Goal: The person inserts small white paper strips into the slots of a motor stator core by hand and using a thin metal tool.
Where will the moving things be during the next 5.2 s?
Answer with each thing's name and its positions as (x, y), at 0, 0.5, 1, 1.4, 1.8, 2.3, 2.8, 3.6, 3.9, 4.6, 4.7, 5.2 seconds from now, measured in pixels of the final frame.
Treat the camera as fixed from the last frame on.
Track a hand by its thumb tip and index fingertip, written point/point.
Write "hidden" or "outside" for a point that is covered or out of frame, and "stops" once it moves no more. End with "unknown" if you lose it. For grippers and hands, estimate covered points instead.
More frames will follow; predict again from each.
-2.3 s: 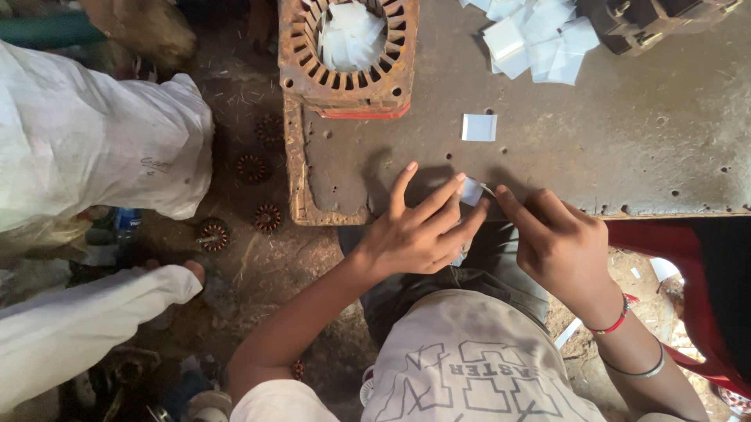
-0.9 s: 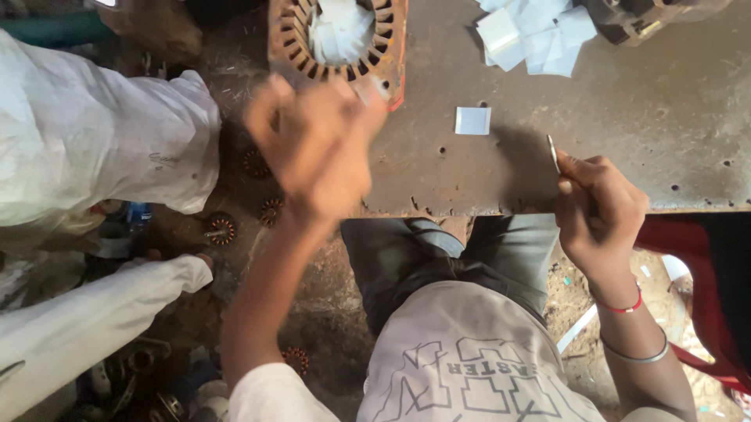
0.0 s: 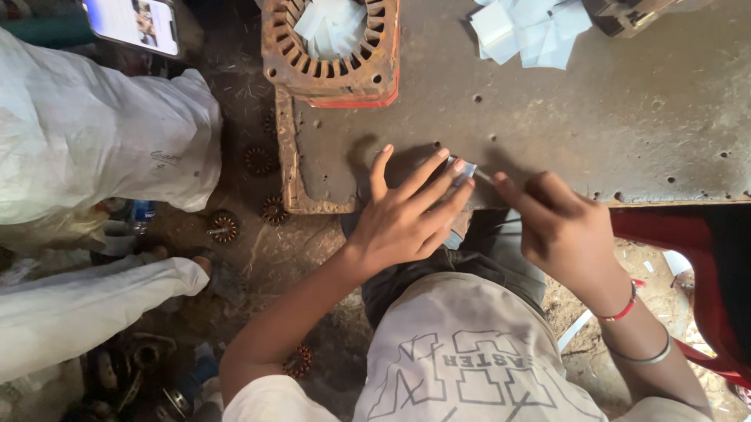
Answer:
thin metal tool: (483, 176) (476, 189) (492, 199) (473, 173) (471, 177) (463, 203) (554, 150) (561, 159) (491, 166) (478, 186) (482, 176) (474, 211)
small white paper strip: (462, 169) (450, 171) (454, 166) (451, 179) (447, 172) hidden hidden hidden hidden hidden hidden hidden
small white paper strip: hidden hidden hidden hidden hidden hidden hidden (479, 124) (460, 159) (456, 174) (459, 178) (447, 172)
left hand: (450, 216)/(467, 183) (454, 204)/(465, 169) (451, 187)/(448, 158) (439, 214)/(457, 186) (437, 213)/(452, 175) (446, 212)/(454, 191) (342, 18)/outside (465, 155)/(478, 139) (445, 200)/(469, 182) (453, 210)/(462, 189) (454, 209)/(462, 188) (466, 194)/(461, 175)
right hand: (537, 216)/(501, 177) (526, 221)/(490, 188) (547, 226)/(510, 198) (528, 215)/(489, 174) (513, 211)/(484, 178) (527, 219)/(485, 196) (563, 167)/(555, 149) (565, 175)/(554, 161) (540, 199)/(510, 172) (538, 224)/(491, 183) (534, 222)/(490, 178) (532, 231)/(486, 209)

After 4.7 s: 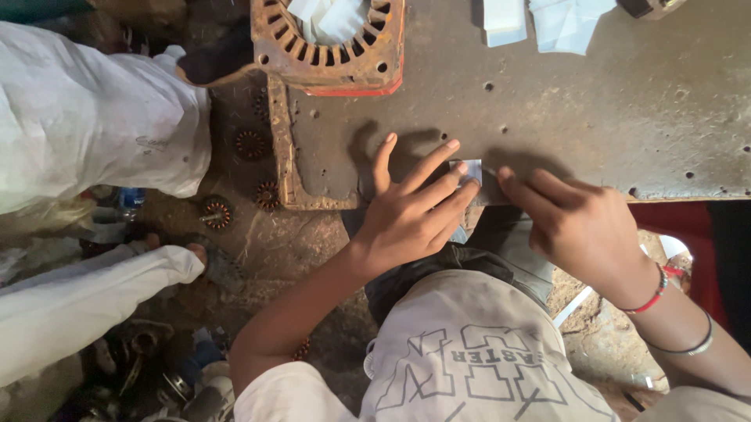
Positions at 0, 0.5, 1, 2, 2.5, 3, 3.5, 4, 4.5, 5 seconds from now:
thin metal tool: (490, 171) (481, 207) (501, 178) (482, 180) (551, 156) (572, 156) (574, 156) stops
stack of white paper strips: (503, 19) (503, 19) (503, 19) (503, 19) (503, 19) (503, 19) (520, 65) (505, 59) (478, 48) (479, 35)
left hand: (461, 204)/(470, 183) (474, 189)/(470, 169) (458, 188)/(464, 172) (455, 202)/(469, 167) (446, 169)/(455, 160) (376, 6)/outside (496, 102)/(510, 79) (484, 95)/(498, 66) (498, 92)/(521, 55) (494, 77)/(502, 18)
right hand: (543, 220)/(500, 174) (539, 228)/(493, 205) (554, 213)/(519, 182) (531, 212)/(493, 180) (566, 178)/(555, 160) (582, 170)/(577, 154) stops

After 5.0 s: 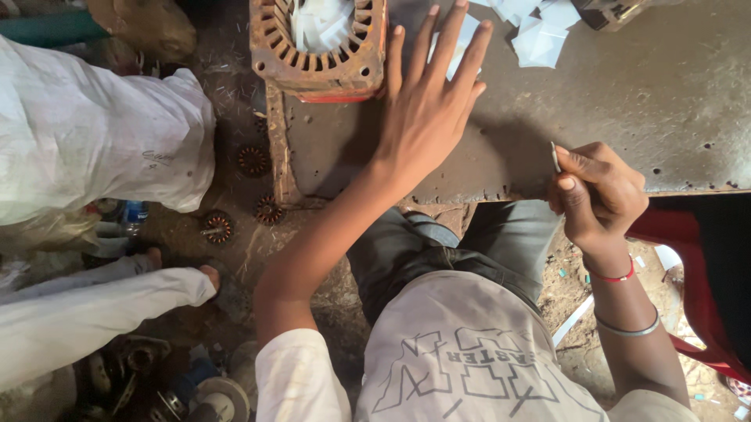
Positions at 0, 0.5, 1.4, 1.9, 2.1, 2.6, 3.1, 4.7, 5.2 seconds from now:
thin metal tool: (555, 157) (556, 159) (487, 183) (488, 161) (481, 187) (480, 231) (481, 171) (548, 174) (536, 183)
small white paper strip: hidden (482, 136) (467, 164) (466, 163) (460, 165) (454, 159) (465, 167) hidden hidden
small white paper strip: hidden (462, 79) (462, 79) (462, 79) (462, 79) (462, 79) (462, 79) (462, 79) (465, 122)
left hand: (476, 86)/(479, 32) (482, 190)/(479, 157) (459, 207)/(470, 184) (468, 197)/(467, 176) (471, 201)/(468, 163) (451, 182)/(458, 165) (455, 206)/(469, 180) (323, 34)/(328, 0) (478, 174)/(470, 142)
right hand: (562, 170)/(557, 153) (561, 171)/(555, 157) (541, 219)/(497, 177) (531, 208)/(500, 164) (529, 211)/(492, 181) (538, 249)/(496, 223) (531, 215)/(494, 173) (560, 182)/(554, 170) (548, 197)/(545, 185)

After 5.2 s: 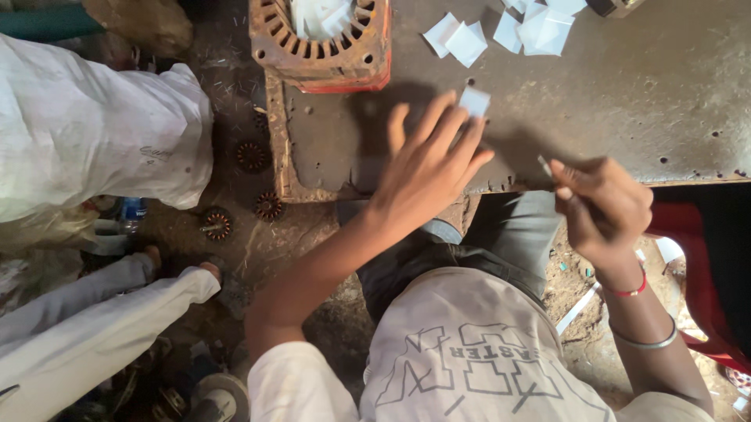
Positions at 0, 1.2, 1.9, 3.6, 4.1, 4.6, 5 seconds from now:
thin metal tool: (546, 166) (491, 157) (477, 207) (568, 145) (571, 152) (574, 152) (578, 159)
small white paper strip: (473, 103) (465, 154) (460, 153) (394, 82) hidden hidden hidden
left hand: (485, 158)/(477, 126) (458, 196)/(474, 155) (464, 184)/(477, 161) (399, 103)/(406, 89) (360, 0)/(350, 15) (384, 5)/outside (472, 110)/(477, 67)
right hand: (558, 181)/(555, 168) (537, 199)/(503, 158) (527, 214)/(491, 199) (571, 164)/(564, 145) (576, 165)/(571, 146) (579, 166)/(575, 147) (580, 174)/(576, 153)

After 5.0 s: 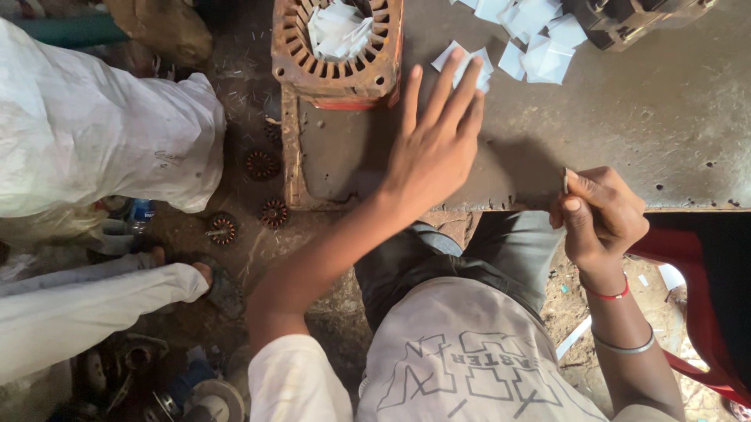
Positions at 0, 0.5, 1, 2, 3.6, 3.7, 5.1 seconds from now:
thin metal tool: (566, 181) (488, 184) (475, 173) (479, 187) (550, 180) (555, 178) (480, 187)
small white paper strip: (473, 75) (459, 177) (452, 173) (453, 180) hidden hidden hidden
small white paper strip: hidden (475, 82) (475, 82) (475, 82) (475, 82) (475, 82) (455, 169)
left hand: (469, 132)/(474, 94) (461, 215)/(467, 186) (457, 210)/(458, 185) (448, 209)/(461, 192) unknown
right hand: (568, 195)/(565, 175) (533, 213)/(504, 184) (517, 221)/(486, 177) (530, 217)/(495, 188) (556, 188)/(553, 179) (559, 188)/(555, 178) (523, 220)/(493, 185)

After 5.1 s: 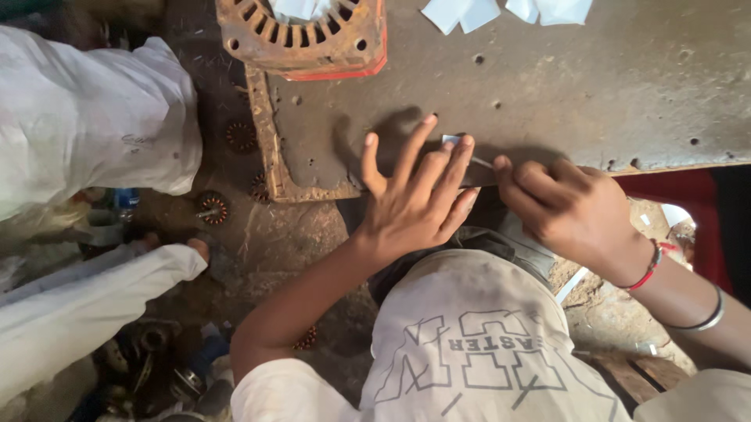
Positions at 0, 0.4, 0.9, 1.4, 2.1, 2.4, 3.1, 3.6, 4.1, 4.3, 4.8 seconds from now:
thin metal tool: (482, 162) (490, 196) (487, 150) (482, 160) (481, 172) (505, 168) (561, 136) (561, 144) (528, 149) (483, 154) (485, 154)
small white paper strip: (453, 144) (461, 138) (469, 165) (462, 147) (459, 147) hidden hidden hidden hidden hidden hidden
small white paper strip: (445, 13) (445, 13) (445, 13) (445, 13) (445, 13) (445, 13) (445, 13) (452, 38) (454, 146) (449, 155) (456, 149)
left hand: (470, 187)/(466, 137) (455, 161)/(465, 149) (461, 168)/(471, 151) (459, 188)/(464, 161) (452, 189)/(472, 145) (450, 194)/(462, 172) outside (445, 76)/(450, 46) (434, 179)/(450, 156) (440, 198)/(461, 170) (446, 188)/(466, 148)
right hand: (531, 195)/(497, 160) (548, 219)/(508, 189) (538, 187)/(504, 157) (535, 196)/(499, 159) (530, 194)/(496, 171) (550, 192)/(517, 169) (568, 151)/(563, 140) (571, 158)/(564, 147) (556, 168)/(544, 153) (536, 193)/(499, 161) (527, 191)/(498, 153)

